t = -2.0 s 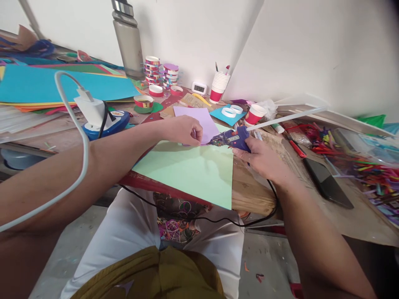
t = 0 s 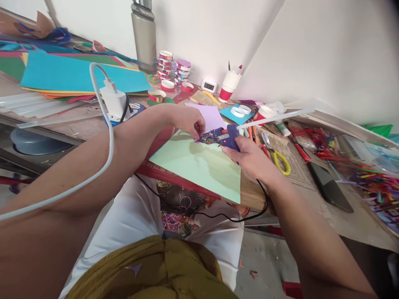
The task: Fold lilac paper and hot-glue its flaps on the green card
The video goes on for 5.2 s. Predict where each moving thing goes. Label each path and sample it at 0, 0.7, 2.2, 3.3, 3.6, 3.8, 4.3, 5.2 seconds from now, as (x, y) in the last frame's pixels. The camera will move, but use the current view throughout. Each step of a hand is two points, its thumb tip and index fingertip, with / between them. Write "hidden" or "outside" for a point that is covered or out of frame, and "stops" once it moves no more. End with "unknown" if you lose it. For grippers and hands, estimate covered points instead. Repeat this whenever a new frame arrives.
blue hot glue gun: (224, 136) (226, 137) (256, 138) (279, 135) (285, 134) (317, 134) (287, 147) (289, 147)
left hand: (197, 139)/(200, 138) (199, 140)/(200, 139) (214, 141)/(223, 141) (215, 140)/(222, 141) (217, 139)/(223, 140) (220, 141)/(226, 139) (220, 141)/(223, 141) (220, 139)/(222, 139)
right hand: (223, 148)/(220, 144) (225, 148)/(224, 148) (253, 148)/(258, 154) unknown

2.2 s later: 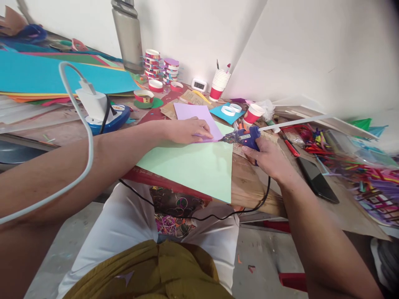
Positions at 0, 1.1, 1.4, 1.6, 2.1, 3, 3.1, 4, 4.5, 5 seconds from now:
blue hot glue gun: (245, 137) (266, 134) (271, 133) (302, 131) (276, 144) stops
left hand: (204, 141)/(214, 141) (206, 140)/(214, 141) (208, 139)/(214, 140) (211, 142)/(217, 139) (210, 141)/(214, 141) (209, 139)/(213, 139) (208, 143)/(210, 143) (192, 127)/(198, 121) (192, 131)/(197, 125) (210, 145)/(205, 127)

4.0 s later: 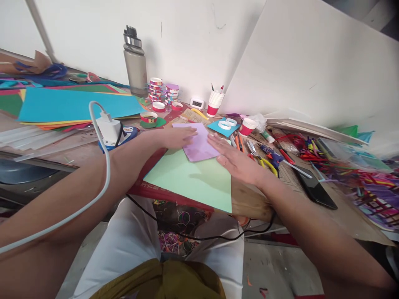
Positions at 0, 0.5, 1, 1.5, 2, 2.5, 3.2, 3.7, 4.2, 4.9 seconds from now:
lilac paper sheet: (197, 142) (199, 142) (195, 141) (195, 140) (196, 140) (198, 141) (197, 141) (198, 142) (206, 136) (215, 128)
left hand: (193, 142)/(198, 136) (193, 146)/(198, 139) (210, 157)/(204, 141) unknown
right hand: (214, 161)/(204, 140) (203, 181)/(187, 167) (204, 140)/(207, 130) (213, 141)/(217, 126) (197, 152)/(199, 137) (216, 144)/(219, 131) (204, 151)/(208, 136) (206, 162)/(199, 149) (218, 136)/(214, 138) (224, 131)/(221, 128)

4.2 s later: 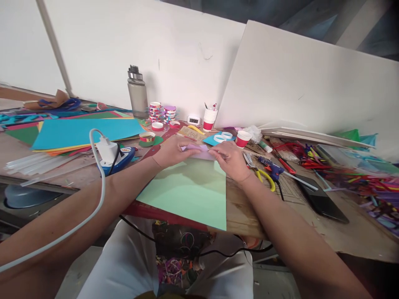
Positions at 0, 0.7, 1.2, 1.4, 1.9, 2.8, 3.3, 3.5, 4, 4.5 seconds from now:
lilac paper sheet: (199, 152) (207, 144) (202, 161) (198, 162) (197, 166) (200, 166) (201, 166) (201, 164) (199, 156) (201, 157)
left hand: (202, 152)/(203, 148) (198, 138)/(199, 138) (198, 154)/(195, 149) (197, 158)/(191, 155) (198, 167)/(202, 158) (198, 169)/(203, 159) (198, 170)/(204, 159) (199, 167)/(204, 150) (191, 136)/(189, 131) (194, 137)/(193, 130)
right hand: (210, 151)/(207, 152) (215, 146)/(214, 143) (207, 170)/(207, 150) (207, 194)/(199, 164) (205, 191)/(197, 177) (218, 156)/(219, 156) (209, 160)/(216, 156) (209, 157)/(215, 157) (213, 147)/(218, 153) (219, 143)/(222, 150)

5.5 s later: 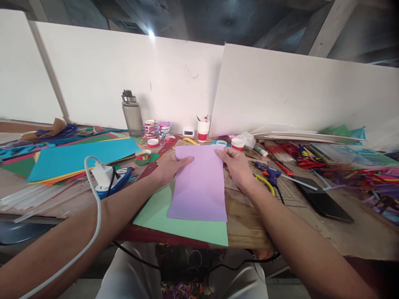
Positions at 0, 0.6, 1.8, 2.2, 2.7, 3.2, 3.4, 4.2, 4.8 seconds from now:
lilac paper sheet: (198, 182) (197, 179) (191, 185) (191, 184) (196, 185) (200, 180) (199, 173) (202, 175) (200, 176)
left hand: (195, 159)/(195, 155) (193, 158)/(191, 156) (196, 177)/(201, 170) (195, 178)/(200, 171) (198, 173)/(197, 172) (196, 173)/(196, 171) (192, 163)/(193, 160) (192, 172)/(188, 172) (193, 176)/(194, 169)
right hand: (218, 150)/(221, 160) (215, 155)/(217, 148) (201, 209)/(200, 201) (200, 201)/(202, 203) (204, 183)/(207, 187) (213, 160)/(213, 168) (212, 165)/(211, 155) (221, 156)/(221, 160) (211, 171)/(213, 170)

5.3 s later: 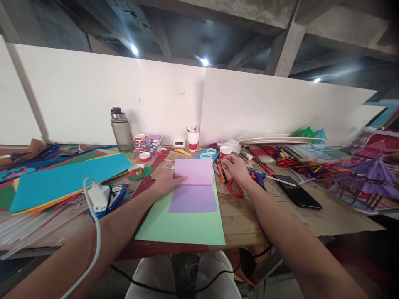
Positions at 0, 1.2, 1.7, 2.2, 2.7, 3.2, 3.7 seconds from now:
blue hot glue gun: (257, 175) hidden (212, 159) (211, 172) (212, 171) (215, 170) (210, 172)
left hand: (189, 178)/(187, 176) (185, 176)/(183, 179) (185, 176)/(181, 180) (184, 175)/(179, 180) (186, 175)/(180, 180) (185, 174)/(183, 172) unknown

